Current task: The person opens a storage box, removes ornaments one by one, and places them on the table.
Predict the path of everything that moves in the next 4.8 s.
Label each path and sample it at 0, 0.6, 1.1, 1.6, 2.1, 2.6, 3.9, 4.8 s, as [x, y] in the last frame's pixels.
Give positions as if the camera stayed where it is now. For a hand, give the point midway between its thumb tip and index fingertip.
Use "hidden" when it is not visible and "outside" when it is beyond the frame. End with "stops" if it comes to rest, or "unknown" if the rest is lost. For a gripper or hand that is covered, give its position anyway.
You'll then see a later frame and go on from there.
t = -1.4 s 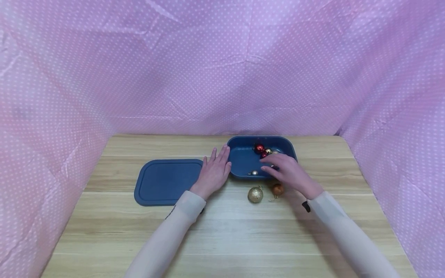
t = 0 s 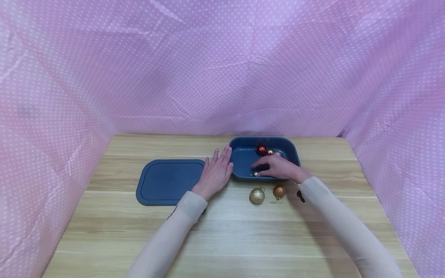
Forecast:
small champagne ball ornament: [256, 174] [256, 173] [258, 168] [261, 162] [265, 163] [271, 165] [294, 182] [297, 188]
right hand: [253, 173] [253, 175] [255, 169] [260, 164] [264, 164] [271, 166] [295, 182] [298, 190]

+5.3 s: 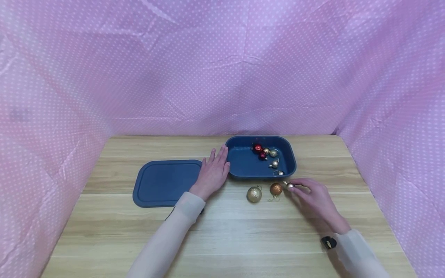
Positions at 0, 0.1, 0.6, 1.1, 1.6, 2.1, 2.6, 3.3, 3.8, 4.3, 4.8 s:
right hand: [291, 187] [290, 187] [289, 189] [288, 190] [288, 190] [293, 183] [285, 167] [267, 157] [262, 156] [261, 158] [261, 160]

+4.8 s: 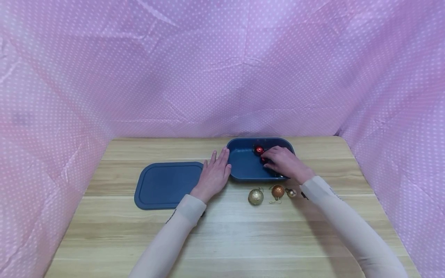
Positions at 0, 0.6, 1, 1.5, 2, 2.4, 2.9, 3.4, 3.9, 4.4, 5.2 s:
small dark red ball ornament: [264, 160] [264, 161] [265, 157] [269, 156] [276, 159] [285, 166] [295, 176] [307, 183] [307, 187] [302, 186] [300, 187]
right hand: [262, 162] [262, 163] [263, 158] [268, 157] [277, 161] [285, 169] [296, 178] [309, 187] [309, 189] [303, 187] [301, 188]

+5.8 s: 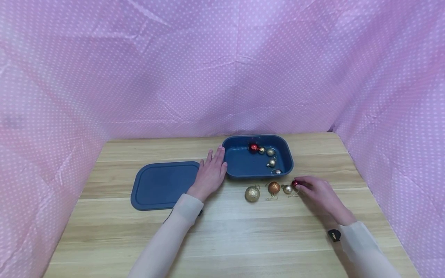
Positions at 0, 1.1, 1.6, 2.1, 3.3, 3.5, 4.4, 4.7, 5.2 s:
right hand: [296, 184] [296, 184] [298, 181] [296, 171] [270, 159] [269, 160] [268, 163] [269, 164] [268, 160]

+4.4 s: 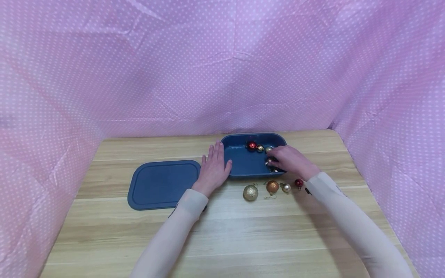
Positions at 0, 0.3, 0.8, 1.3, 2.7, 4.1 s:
small pale gold ball ornament: [270, 161] [270, 161] [269, 159] [273, 156] [309, 167] [309, 179]
right hand: [267, 162] [267, 162] [266, 159] [272, 157] [311, 169] [316, 180]

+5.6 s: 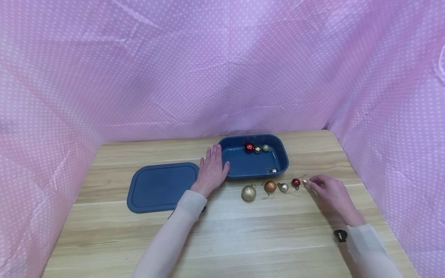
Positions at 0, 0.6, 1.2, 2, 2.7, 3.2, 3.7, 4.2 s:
small shiny gold ball ornament: [274, 171] [274, 171] [274, 171] [273, 170] [267, 167] [264, 165] [264, 163] [266, 161]
right hand: [309, 184] [309, 175] [285, 165] [271, 168] [267, 170] [261, 168] [261, 165] [264, 163]

